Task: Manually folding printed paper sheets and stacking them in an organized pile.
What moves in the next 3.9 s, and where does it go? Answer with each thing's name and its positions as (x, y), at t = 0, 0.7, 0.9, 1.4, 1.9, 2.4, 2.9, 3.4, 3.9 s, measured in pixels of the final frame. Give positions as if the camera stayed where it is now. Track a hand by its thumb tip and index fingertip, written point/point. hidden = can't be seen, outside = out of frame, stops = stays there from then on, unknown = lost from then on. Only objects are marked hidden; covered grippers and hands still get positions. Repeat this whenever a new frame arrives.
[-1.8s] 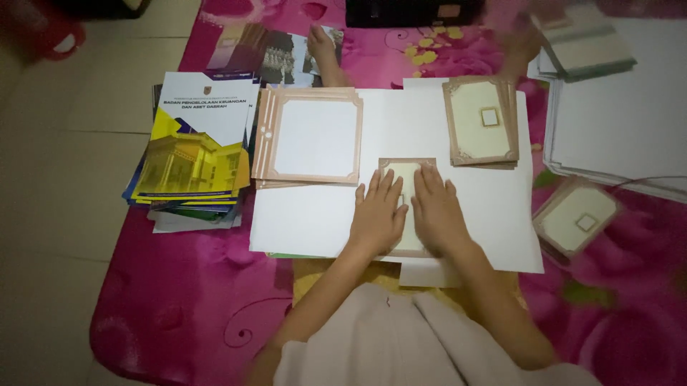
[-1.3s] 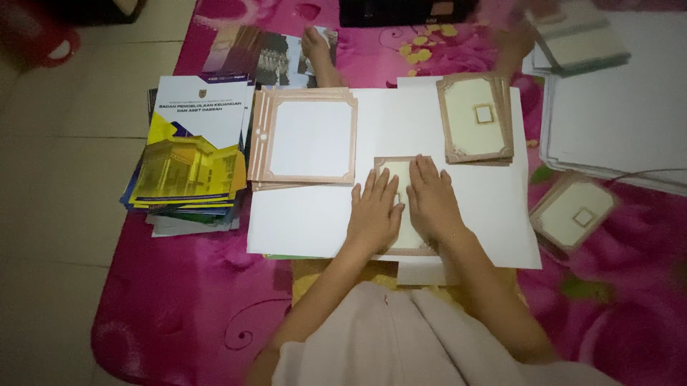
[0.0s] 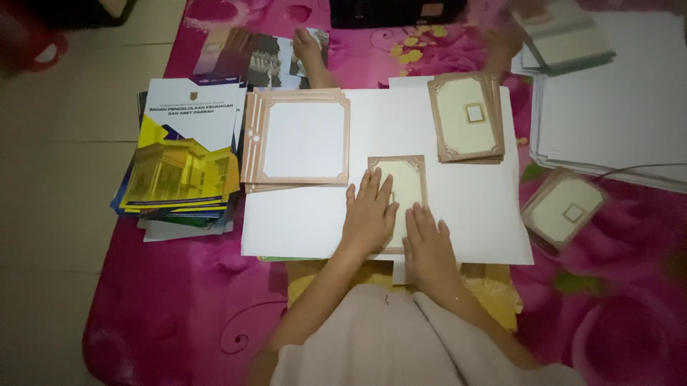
right hand: (407, 234)/(408, 208) (404, 214)/(406, 189) (404, 193)/(405, 168) (405, 187)/(407, 163) (405, 188)/(408, 164) (403, 191)/(405, 167) (403, 192)/(404, 169) (407, 203)/(410, 180) (405, 209)/(408, 185)

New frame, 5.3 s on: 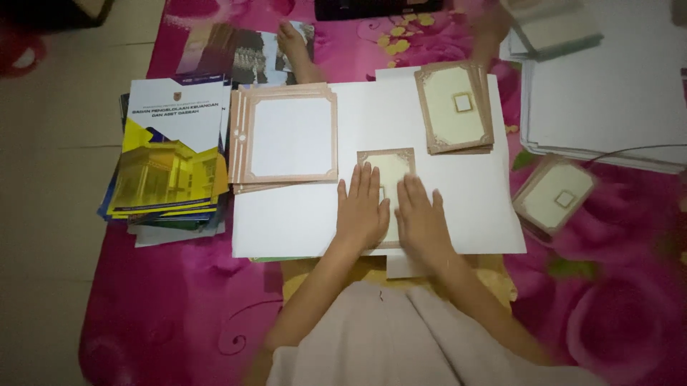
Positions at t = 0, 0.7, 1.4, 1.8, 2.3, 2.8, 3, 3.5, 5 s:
left hand: (386, 197)/(375, 170) (389, 197)/(375, 168) (389, 180)/(373, 152) (391, 184)/(375, 155) (390, 193)/(376, 165) (391, 193)/(375, 166) (391, 188)/(375, 161) stops
right hand: (397, 205)/(398, 180) (398, 220)/(398, 192) stops

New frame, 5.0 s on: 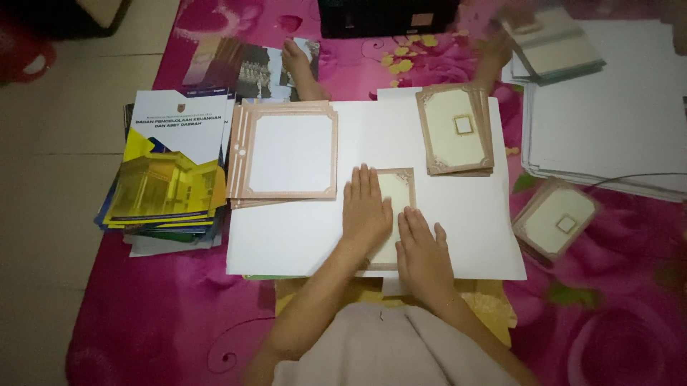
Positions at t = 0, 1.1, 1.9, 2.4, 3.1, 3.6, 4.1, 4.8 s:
left hand: (387, 201)/(373, 175) (389, 197)/(375, 170) (390, 230)/(376, 198) (391, 227)/(377, 197) (389, 223)/(376, 194) (390, 225)/(378, 194) (390, 233)/(377, 202) (373, 287)/(374, 244)

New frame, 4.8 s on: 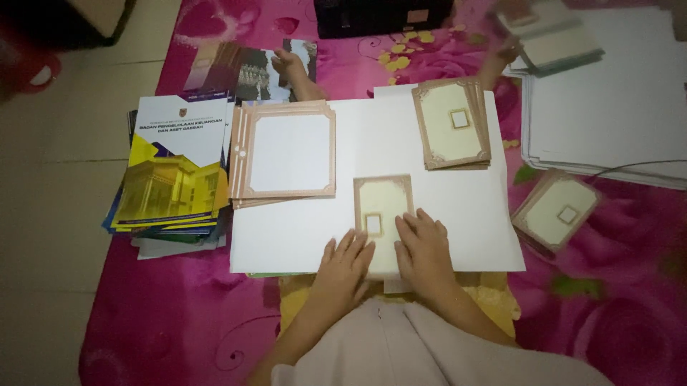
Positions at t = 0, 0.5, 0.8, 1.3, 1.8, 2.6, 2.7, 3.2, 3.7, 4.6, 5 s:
cream card with brown border: (384, 225) (374, 229) (399, 168) (447, 122) stops
cream card with brown border: (288, 152) (288, 152) (288, 152) (288, 152) (281, 154) (348, 156) (375, 171) (385, 187) (382, 185) (382, 192) (383, 191)
left hand: (373, 285)/(372, 242) (350, 246)/(358, 227) (358, 160)/(373, 145) (433, 166)/(423, 139) (295, 171)/(264, 159) (312, 168)/(309, 145) (343, 172)/(345, 147) (380, 189)/(369, 166) (379, 188)/(366, 166) stops
right hand: (398, 241)/(397, 218) (392, 227)/(367, 184) (404, 171)/(418, 142) (452, 119)/(483, 104) (317, 167)/(338, 142) (391, 177)/(399, 157) (393, 190)/(402, 168) (388, 182)/(388, 164) (387, 204)/(393, 180) (391, 203)/(396, 180) (389, 174)/(392, 155)

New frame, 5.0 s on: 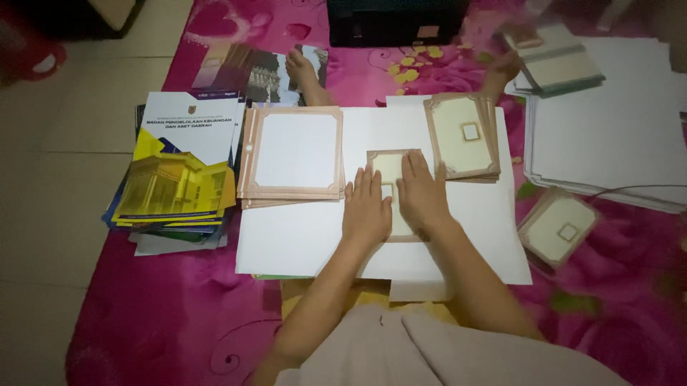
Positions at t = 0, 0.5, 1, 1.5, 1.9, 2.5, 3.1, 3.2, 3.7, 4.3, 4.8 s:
right hand: (402, 180)/(406, 161) (401, 178)/(407, 158) (395, 173)/(400, 152) (398, 176)/(405, 157) (401, 196)/(408, 176) (402, 182)/(406, 163) (402, 176)/(407, 156) (402, 179)/(406, 159) (401, 175)/(406, 155) (402, 182)/(407, 162) (401, 174)/(405, 154)

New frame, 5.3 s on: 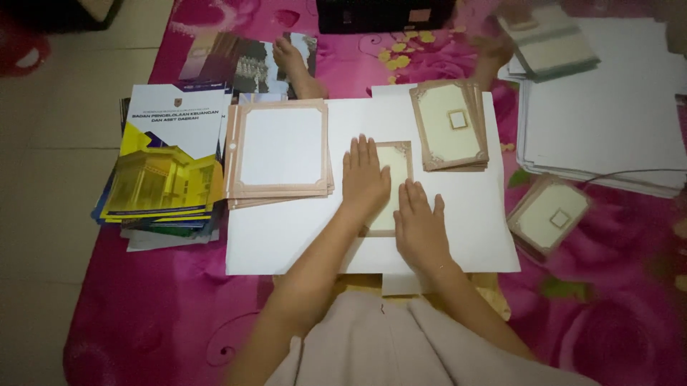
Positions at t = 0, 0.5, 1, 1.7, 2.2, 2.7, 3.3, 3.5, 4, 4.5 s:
cream card with brown border: (386, 189) (387, 187) (391, 173) (392, 178) (389, 181) stops
left hand: (387, 169)/(370, 145) (386, 172)/(373, 148) (383, 185)/(368, 158) (386, 165)/(372, 144) (387, 164)/(376, 141) (389, 167)/(374, 144) (386, 164)/(374, 142) (390, 188)/(376, 163) (390, 177)/(376, 153) (387, 166)/(372, 143)
right hand: (398, 211)/(402, 187) (400, 207)/(403, 185) (401, 193)/(405, 171) (402, 198)/(404, 176) stops

